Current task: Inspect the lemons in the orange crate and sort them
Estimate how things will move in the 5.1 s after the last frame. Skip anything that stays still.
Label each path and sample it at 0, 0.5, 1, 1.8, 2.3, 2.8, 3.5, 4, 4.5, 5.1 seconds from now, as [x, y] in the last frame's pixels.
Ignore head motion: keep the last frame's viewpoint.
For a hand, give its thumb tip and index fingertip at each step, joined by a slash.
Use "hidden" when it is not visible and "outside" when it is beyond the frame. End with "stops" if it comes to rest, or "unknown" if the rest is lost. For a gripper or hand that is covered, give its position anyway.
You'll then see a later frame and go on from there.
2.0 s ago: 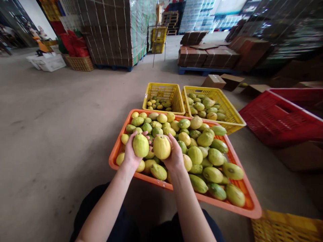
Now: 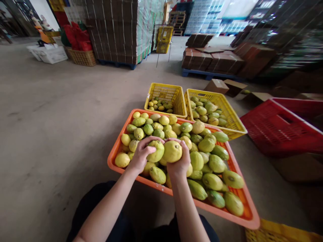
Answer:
ridged green lemon: [155, 151] [152, 146] [149, 143] [149, 144] [147, 141] [148, 141] [146, 138] [147, 135] [150, 139] [149, 142]
pale yellow lemon: [172, 151] [164, 145] [165, 146] [167, 146] [165, 143] [167, 143] [169, 141] [171, 138] [170, 141] [170, 145]
right hand: [181, 139]/[171, 141] [160, 141]/[162, 140] [168, 137]/[164, 139] [174, 136]/[169, 137] [172, 134]/[166, 135] [176, 134]/[167, 137] [176, 136]/[173, 136] [163, 141]/[174, 132] unknown

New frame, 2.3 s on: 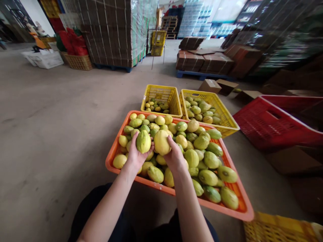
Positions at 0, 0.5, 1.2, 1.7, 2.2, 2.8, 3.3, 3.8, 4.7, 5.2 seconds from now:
pale yellow lemon: [162, 143] [164, 143] [165, 141] [167, 138] [167, 141] [166, 144] [169, 143] [187, 141] [206, 143] [199, 116]
left hand: [138, 131]/[145, 132] [137, 131]/[148, 133] [139, 132]/[139, 130] [152, 137]/[139, 131] [142, 131]/[146, 132] [140, 131]/[148, 128] [144, 138]/[146, 136] unknown
right hand: [166, 133]/[161, 134] [170, 132]/[162, 136] [170, 135]/[168, 135] [158, 140]/[169, 131] unknown

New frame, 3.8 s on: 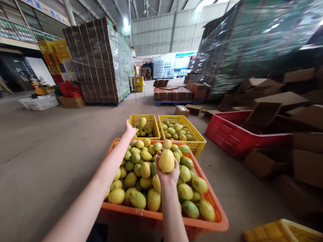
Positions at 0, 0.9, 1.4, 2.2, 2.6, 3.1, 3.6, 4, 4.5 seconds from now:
pale yellow lemon: [167, 161] [183, 160] [173, 136] stops
large yellow lemon: [167, 144] [167, 144] [167, 144] [167, 147] [170, 135] [159, 170] [163, 177] [172, 176] [154, 163]
golden yellow lemon: [145, 170] [145, 170] [145, 170] [145, 170] [145, 170] [145, 170] [145, 169] [145, 169] [125, 158]
right hand: [171, 155]/[167, 150] [179, 150]/[176, 151] unknown

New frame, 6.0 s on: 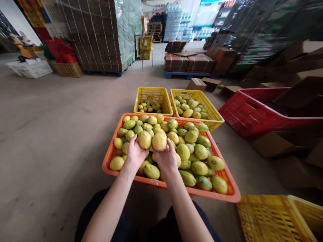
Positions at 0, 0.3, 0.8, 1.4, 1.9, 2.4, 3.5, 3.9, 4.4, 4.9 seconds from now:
large yellow lemon: [159, 142] [160, 141] [159, 145] [162, 141] [163, 142] [160, 145] [165, 158] [167, 160] [161, 147] [157, 143]
golden yellow lemon: [145, 139] [142, 140] [137, 142] [136, 140] [135, 139] [136, 143] [140, 159] [141, 161] [141, 147] [140, 142]
right hand: [166, 138]/[162, 135] [165, 136]/[161, 134] [164, 135]/[160, 136] [167, 135]/[163, 134] [168, 136]/[161, 134] [166, 137]/[160, 135] [168, 144]/[160, 148] [169, 146]/[161, 151] [163, 137]/[159, 137] [159, 138]/[156, 136]

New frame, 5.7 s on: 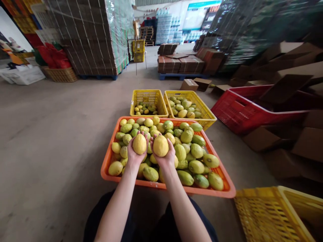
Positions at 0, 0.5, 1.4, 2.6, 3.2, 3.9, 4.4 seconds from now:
large yellow lemon: [160, 146] [160, 142] [163, 134] [157, 138] [186, 140] [201, 149] hidden
golden yellow lemon: [140, 144] [139, 138] [144, 126] [140, 137] [156, 106] hidden hidden
left hand: [136, 138]/[137, 131] [134, 137]/[136, 129] [139, 123]/[142, 120] [136, 130]/[138, 127] [149, 104]/[153, 102] [110, 147]/[112, 141] [96, 155]/[98, 149]
right hand: [166, 138]/[162, 137] [165, 140]/[162, 134] [167, 126]/[165, 128] [160, 135]/[160, 131] [195, 134]/[191, 133] [204, 142]/[200, 140] [215, 120]/[213, 124]

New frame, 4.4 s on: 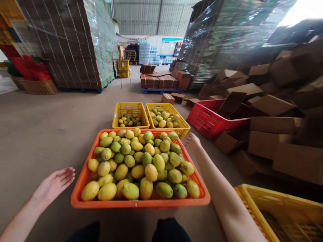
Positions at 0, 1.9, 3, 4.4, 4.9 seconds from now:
rough yellow-green lemon: [165, 146] [156, 162] [156, 156] hidden [131, 153]
small yellow-green lemon: [106, 154] [106, 154] [108, 151] [118, 158] [118, 152]
right hand: [186, 129]/[185, 132] [157, 152]/[152, 151] [156, 147]/[153, 146] unknown

